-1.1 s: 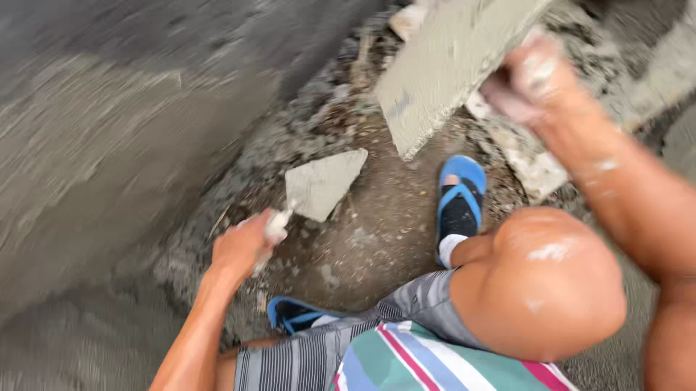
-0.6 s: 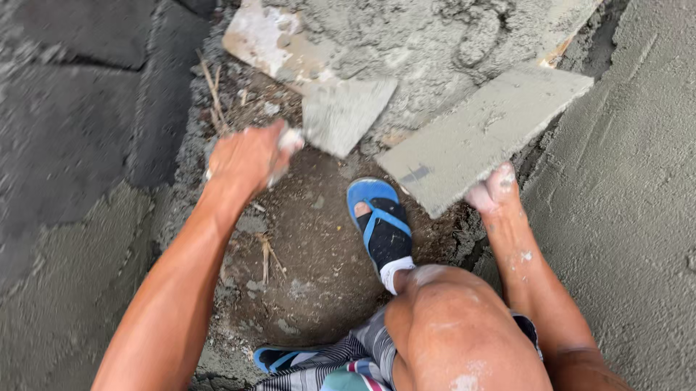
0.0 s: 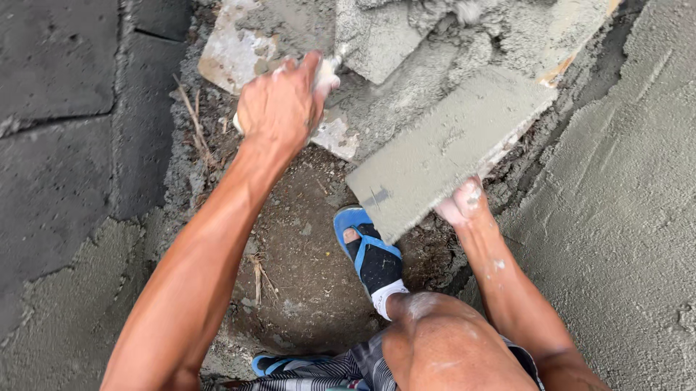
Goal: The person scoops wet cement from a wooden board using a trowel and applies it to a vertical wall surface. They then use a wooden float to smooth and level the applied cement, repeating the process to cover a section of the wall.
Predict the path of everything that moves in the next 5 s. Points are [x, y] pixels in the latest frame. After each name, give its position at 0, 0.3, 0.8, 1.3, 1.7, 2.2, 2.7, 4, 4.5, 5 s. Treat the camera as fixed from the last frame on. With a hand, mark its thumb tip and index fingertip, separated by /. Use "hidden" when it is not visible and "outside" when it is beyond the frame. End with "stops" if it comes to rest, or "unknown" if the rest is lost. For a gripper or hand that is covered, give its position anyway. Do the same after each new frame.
pointed metal trowel with white handle: [361, 46] [295, 126] [50, 282] [220, 318] [204, 304] [199, 297] [206, 330] [216, 320] [207, 304] [230, 328]
orange float with wooden handle: [454, 150] [405, 117] [282, 114] [64, 298] outside outside outside outside outside outside
left hand: [329, 85]/[311, 64] [253, 199]/[255, 156] [130, 350]/[82, 339] [220, 344]/[223, 327] [220, 351]/[222, 341] [222, 337]/[223, 324] [216, 354]/[215, 335] [235, 343]/[238, 331] [217, 316]/[221, 297] [244, 354]/[244, 340]
right hand: [466, 163]/[436, 139] [422, 121]/[377, 113] [309, 135]/[267, 133] [75, 321]/[76, 283] outside outside outside outside outside [15, 339]/[16, 281]

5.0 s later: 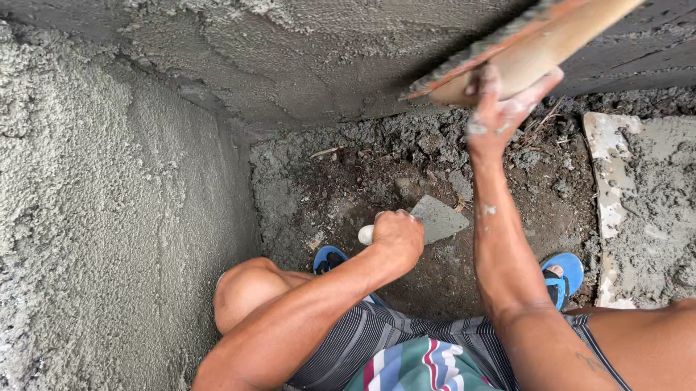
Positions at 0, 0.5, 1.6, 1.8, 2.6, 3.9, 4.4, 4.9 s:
pointed metal trowel with white handle: [428, 222] [440, 214] [372, 238] [377, 236] [377, 237] [444, 213] [493, 214] [607, 286]
orange float with wooden handle: [522, 46] [328, 27] [312, 28] [253, 66] [242, 17] hidden hidden hidden
left hand: [405, 246]/[405, 238] [405, 245]/[407, 239] [402, 252]/[404, 244] [402, 246]/[406, 236] [411, 242]/[416, 224] [419, 216]/[416, 209] [459, 219]/[451, 196] [587, 273]/[580, 256]
right hand: [491, 70]/[541, 64] [310, 95]/[343, 68] [325, 90]/[360, 47] [301, 136]/[305, 82] [294, 73]/[260, 46] unknown

